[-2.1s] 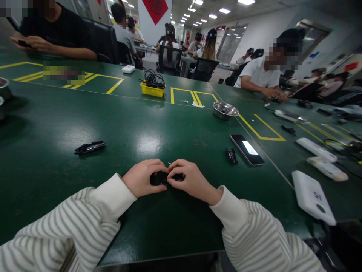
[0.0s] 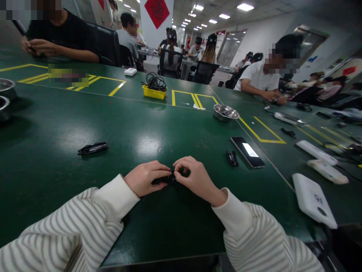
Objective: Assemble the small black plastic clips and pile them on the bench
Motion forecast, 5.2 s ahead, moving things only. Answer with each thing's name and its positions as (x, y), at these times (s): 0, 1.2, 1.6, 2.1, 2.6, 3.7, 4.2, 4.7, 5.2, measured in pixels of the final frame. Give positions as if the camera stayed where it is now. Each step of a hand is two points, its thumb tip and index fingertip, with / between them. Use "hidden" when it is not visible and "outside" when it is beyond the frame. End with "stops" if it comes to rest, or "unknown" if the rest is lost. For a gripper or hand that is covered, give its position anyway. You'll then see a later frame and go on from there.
black plastic clip: (171, 178) (170, 177) (171, 177) (171, 176) (170, 174) (168, 173) (159, 170) (100, 165) (92, 157)
left hand: (165, 182)/(172, 176) (165, 182)/(171, 175) (166, 183)/(171, 175) (166, 182)/(171, 175) (165, 181)/(170, 174) (164, 178)/(169, 171) (154, 173)/(159, 167) (100, 168)/(108, 161) (84, 163)/(92, 150)
right hand: (177, 173)/(177, 175) (172, 179)/(171, 181) (182, 162)/(181, 163) (183, 165)/(182, 166) (175, 175)/(174, 177) (175, 178)/(170, 174) (164, 173)/(160, 170) (109, 166)/(108, 161) (184, 145)/(181, 143)

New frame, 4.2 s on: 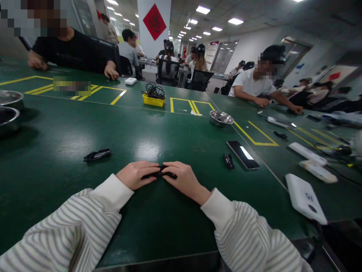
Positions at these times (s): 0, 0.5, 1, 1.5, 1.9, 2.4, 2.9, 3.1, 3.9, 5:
black plastic clip: (160, 173) (105, 170) (97, 163) stops
black plastic clip: (228, 161) (228, 161) (228, 161) (212, 164) (198, 167) (178, 171) (177, 171) (180, 167) (165, 168) (163, 176)
left hand: (155, 177)/(160, 171) (104, 173)/(112, 166) (89, 168)/(97, 156) (124, 181)/(121, 183) (159, 177)/(156, 182) (153, 169)/(156, 174) (148, 177)/(149, 185) (149, 178)/(149, 185) (163, 171)/(164, 162) (162, 179)/(165, 169)
right hand: (164, 176)/(161, 173) (113, 171)/(111, 167) (183, 150)/(180, 147) (226, 153)/(223, 153) (190, 157)/(184, 154) (176, 171)/(176, 159) (183, 162)/(179, 157) (174, 173)/(179, 161) (168, 176)/(166, 162) (184, 170)/(186, 170)

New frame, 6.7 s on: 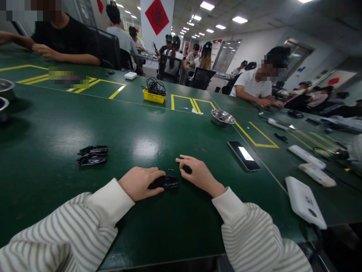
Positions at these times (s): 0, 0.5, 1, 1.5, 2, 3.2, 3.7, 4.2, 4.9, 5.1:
right hand: (183, 171)/(182, 172) (173, 174)/(172, 175) (167, 181)/(165, 181) (168, 183)/(166, 183) (167, 183)/(166, 183) (180, 174)/(179, 175) (171, 181)/(170, 181) (169, 181)/(168, 182) (173, 171)/(173, 170) (176, 160)/(177, 158)

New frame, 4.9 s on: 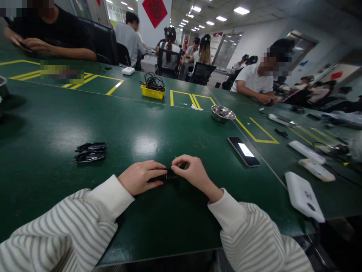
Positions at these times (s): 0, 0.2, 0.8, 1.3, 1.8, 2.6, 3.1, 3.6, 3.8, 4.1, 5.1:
black plastic clip: (167, 175) (166, 175) (166, 175) (165, 171) (165, 172) (153, 170) (88, 173) (83, 166) (77, 170) (78, 169) (81, 166)
black plastic clip: (92, 147) (92, 147) (92, 147) (92, 147) (92, 147) (92, 147) (92, 147) (92, 147) (91, 147) (110, 144) (163, 153)
left hand: (161, 181)/(167, 174) (161, 181)/(168, 173) (161, 179)/(167, 171) (160, 178)/(166, 170) (161, 178)/(165, 170) (148, 176)/(153, 169) (87, 181)/(98, 173) (72, 175)/(85, 162) (82, 168)/(87, 148) (116, 161)/(114, 146) (166, 155)/(166, 147)
right hand: (173, 168)/(172, 167) (176, 157)/(176, 154) (180, 159)/(179, 161) (171, 171)/(170, 174) (169, 173)/(168, 174) (156, 174)/(156, 173) (98, 174)/(102, 175) (111, 180)/(104, 171) (133, 177)/(125, 170) (151, 170)/(144, 167) (169, 164)/(169, 151)

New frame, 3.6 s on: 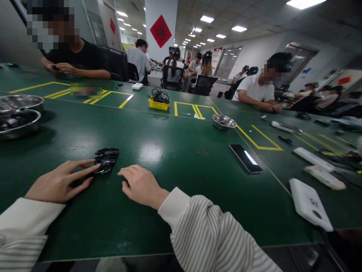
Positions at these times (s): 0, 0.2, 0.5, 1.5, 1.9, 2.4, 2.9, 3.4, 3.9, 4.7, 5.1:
black plastic clip: (107, 153) (108, 153) (122, 151) (168, 158) (165, 159) (167, 177) (167, 177) (170, 176) stops
left hand: (91, 178)/(101, 166) (99, 171)/(104, 154) (127, 165)/(125, 152) (170, 160)/(170, 154) (169, 163)/(167, 154) (164, 180)/(169, 168) (165, 182)/(169, 172) (169, 182)/(174, 171) (168, 182)/(174, 173) (168, 182)/(175, 176) (168, 182)/(174, 176)
right hand: (124, 182)/(118, 174) (142, 180)/(135, 173) (157, 174)/(151, 171) (174, 169)/(173, 157) (177, 168)/(176, 159) (190, 172)/(189, 173) (175, 176)/(174, 176) (173, 177)/(172, 178) (173, 179)/(172, 179) (183, 161)/(182, 163) (179, 166)/(179, 167)

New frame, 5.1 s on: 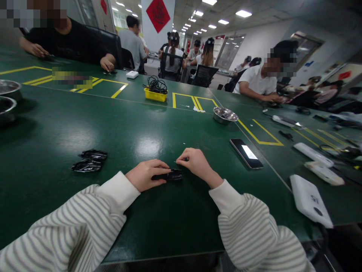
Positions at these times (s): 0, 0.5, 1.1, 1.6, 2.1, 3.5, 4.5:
black plastic clip: (169, 175) (169, 175) (169, 174) (169, 173) (167, 173) (168, 171) (188, 167)
left hand: (164, 179)/(172, 173) (164, 178)/(170, 172) (165, 178)/(171, 173) (165, 177)/(171, 172) (164, 177)/(170, 171) (163, 176)/(168, 170) (183, 171)/(187, 165)
right hand: (177, 162)/(177, 163) (178, 171)/(176, 171) (171, 175)/(171, 176) (171, 175)/(171, 177) (185, 143)/(186, 141) (172, 172)/(171, 173) (193, 171)/(188, 167)

